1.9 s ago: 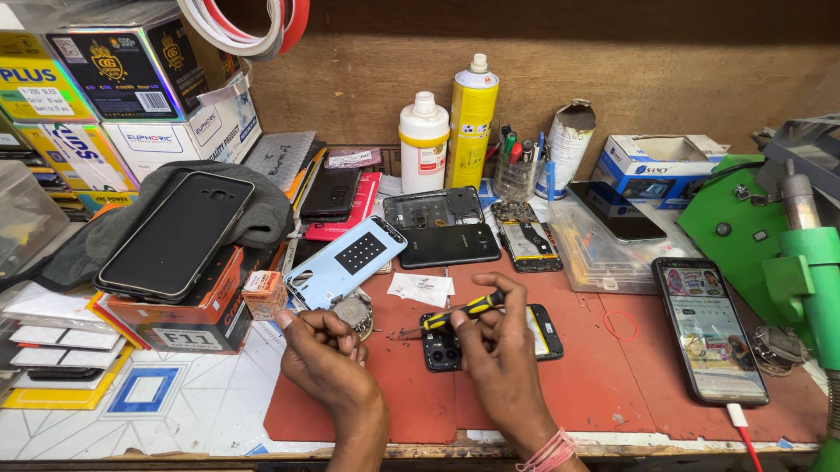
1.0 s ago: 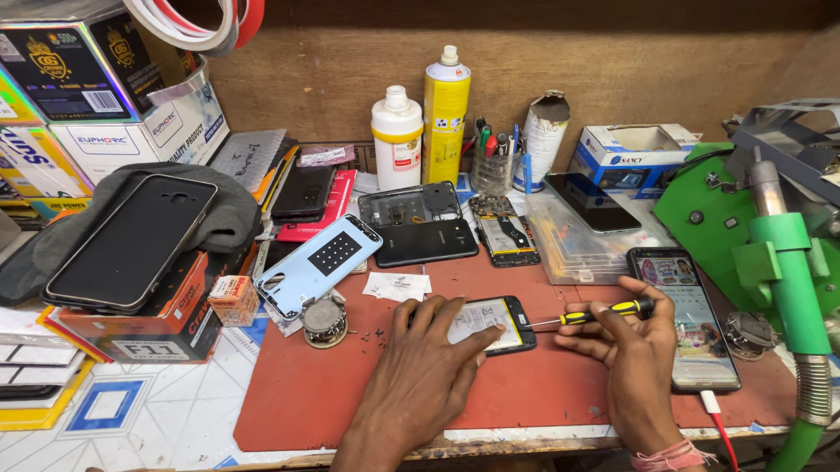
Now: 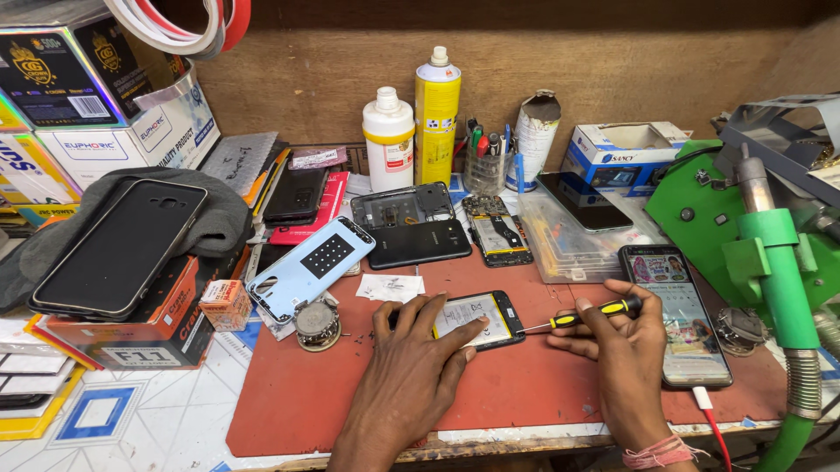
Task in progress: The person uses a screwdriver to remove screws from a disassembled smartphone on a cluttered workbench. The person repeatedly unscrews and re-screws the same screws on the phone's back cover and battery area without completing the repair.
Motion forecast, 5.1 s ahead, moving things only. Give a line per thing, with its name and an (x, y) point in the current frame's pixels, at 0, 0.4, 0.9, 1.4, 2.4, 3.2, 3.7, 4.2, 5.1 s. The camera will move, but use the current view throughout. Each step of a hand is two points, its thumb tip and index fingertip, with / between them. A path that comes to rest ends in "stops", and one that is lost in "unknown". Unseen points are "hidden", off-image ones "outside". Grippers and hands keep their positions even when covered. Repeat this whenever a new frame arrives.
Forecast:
yellow and black screwdriver: (587, 315) (587, 314) (586, 315) (587, 314) (586, 316) (535, 288) (536, 288) (532, 288) (540, 287)
right hand: (585, 302)/(608, 285) (583, 302)/(607, 285) (586, 305)/(609, 284) (586, 304)/(609, 284) (584, 304)/(611, 278) (519, 303)/(523, 245) (524, 303)/(524, 225) (514, 304)/(522, 240) (514, 305)/(534, 253)

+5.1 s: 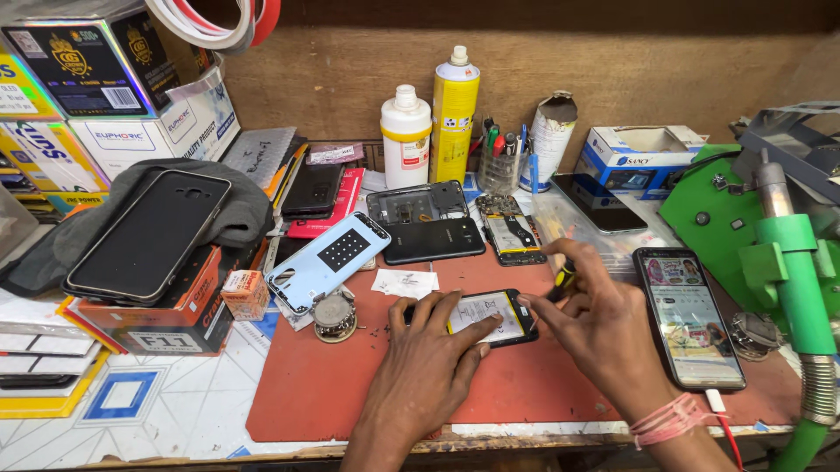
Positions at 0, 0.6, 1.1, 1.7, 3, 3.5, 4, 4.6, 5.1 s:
yellow and black screwdriver: (558, 286) (555, 284) (553, 288) (547, 286) (611, 310) (602, 306) stops
left hand: (483, 350)/(495, 323) (483, 351)/(495, 322) (483, 351)/(495, 323) (482, 351)/(494, 323) (407, 313)/(400, 286) (356, 329)/(348, 305) (359, 328)/(351, 318) (354, 327)/(350, 312) (384, 343)/(379, 333)
right hand: (531, 303)/(553, 253) (526, 299)/(548, 245) (552, 314)/(544, 238) (525, 297)/(549, 244) (582, 303)/(642, 270) (577, 305)/(635, 267) (574, 307)/(632, 268) stops

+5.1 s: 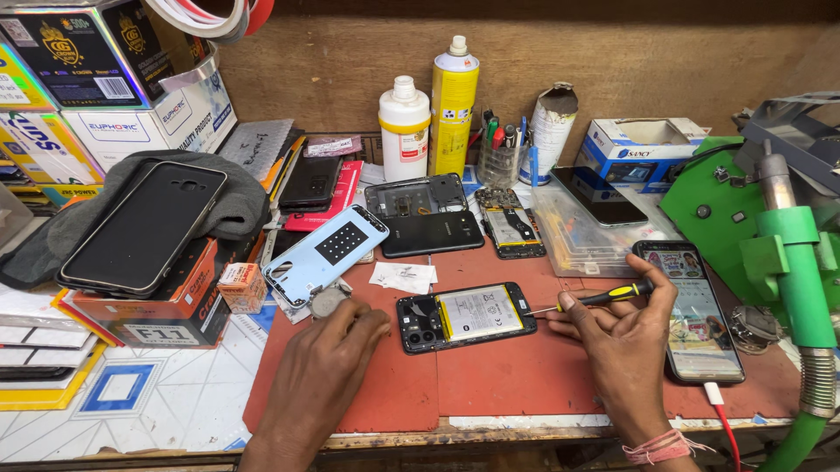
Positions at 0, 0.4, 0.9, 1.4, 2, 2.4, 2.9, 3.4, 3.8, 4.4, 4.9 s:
yellow and black screwdriver: (596, 299) (594, 300) (586, 301) (584, 299) (440, 298) (436, 301) (433, 304) (481, 294) (596, 285) (590, 286) (587, 290)
left hand: (380, 335)/(375, 324) (371, 339)/(381, 322) (365, 345)/(382, 325) (357, 332)/(365, 328) (351, 334)/(359, 341) (351, 336)/(358, 340) (352, 335)/(359, 340) (354, 337)/(359, 340) (352, 335)/(357, 338) (499, 337)/(484, 283) (500, 348)/(492, 295)
right hand: (569, 300)/(624, 259) (569, 300)/(621, 259) (570, 307)/(616, 257) (565, 302)/(613, 255) (435, 297)/(470, 258) (425, 306)/(456, 264) (424, 307)/(454, 265) (483, 290)/(513, 260) (587, 278)/(627, 257) (584, 281)/(614, 255) (578, 285)/(613, 257)

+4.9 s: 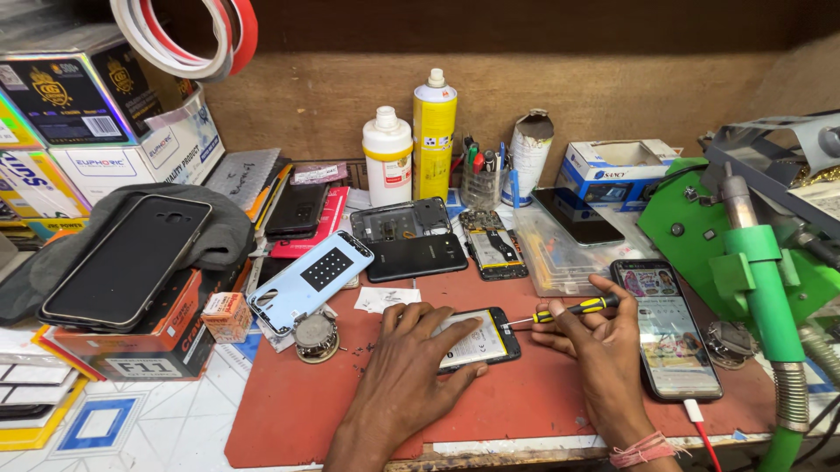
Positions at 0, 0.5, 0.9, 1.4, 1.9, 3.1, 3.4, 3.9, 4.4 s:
yellow and black screwdriver: (567, 312) (571, 311) (576, 315) (575, 317) (579, 321) stops
left hand: (484, 373)/(474, 320) (485, 391)/(470, 327) (487, 384)/(466, 325) stops
right hand: (558, 307)/(591, 279) (563, 308)/(595, 281) (573, 311)/(604, 285) (573, 312)/(603, 286) (584, 316)/(607, 290) stops

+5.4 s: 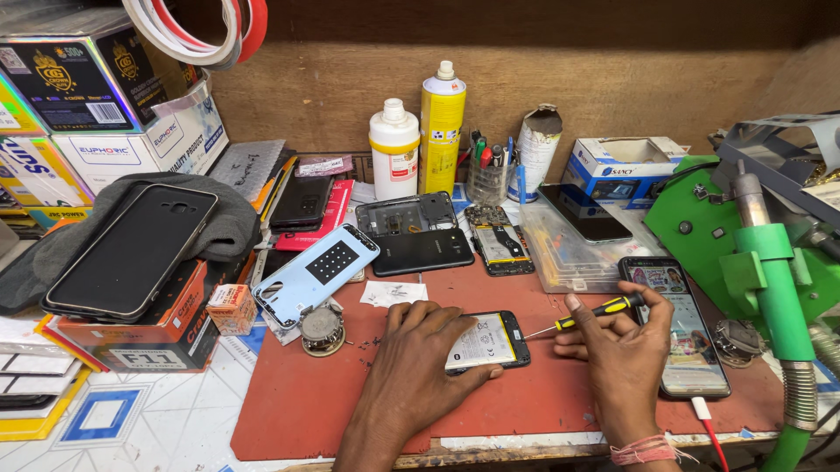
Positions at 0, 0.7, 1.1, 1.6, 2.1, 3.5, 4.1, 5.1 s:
left hand: (494, 378)/(468, 323) (494, 379)/(468, 323) (496, 378)/(474, 325) (529, 378)/(523, 339) (525, 375)/(518, 347) stops
right hand: (573, 302)/(620, 285) (568, 302)/(622, 285) (565, 302)/(619, 283) (563, 303)/(617, 282) (567, 303)/(620, 284) (566, 305)/(618, 282) (564, 306)/(616, 269) (553, 308)/(605, 259)

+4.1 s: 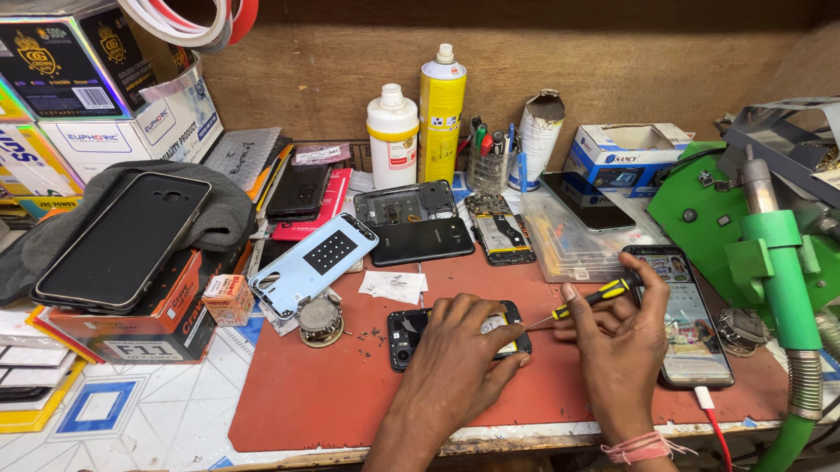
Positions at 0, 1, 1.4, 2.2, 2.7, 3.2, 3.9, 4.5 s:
yellow and black screwdriver: (585, 302) (575, 298) (556, 289) (550, 290) (548, 283) (551, 284) (570, 298) (548, 291)
right hand: (566, 294)/(620, 256) (555, 296)/(609, 246) (533, 295)/(572, 232) (537, 299)/(562, 225) (524, 293)/(559, 221) (530, 302)/(560, 226) (549, 307)/(601, 243) (544, 297)/(558, 229)

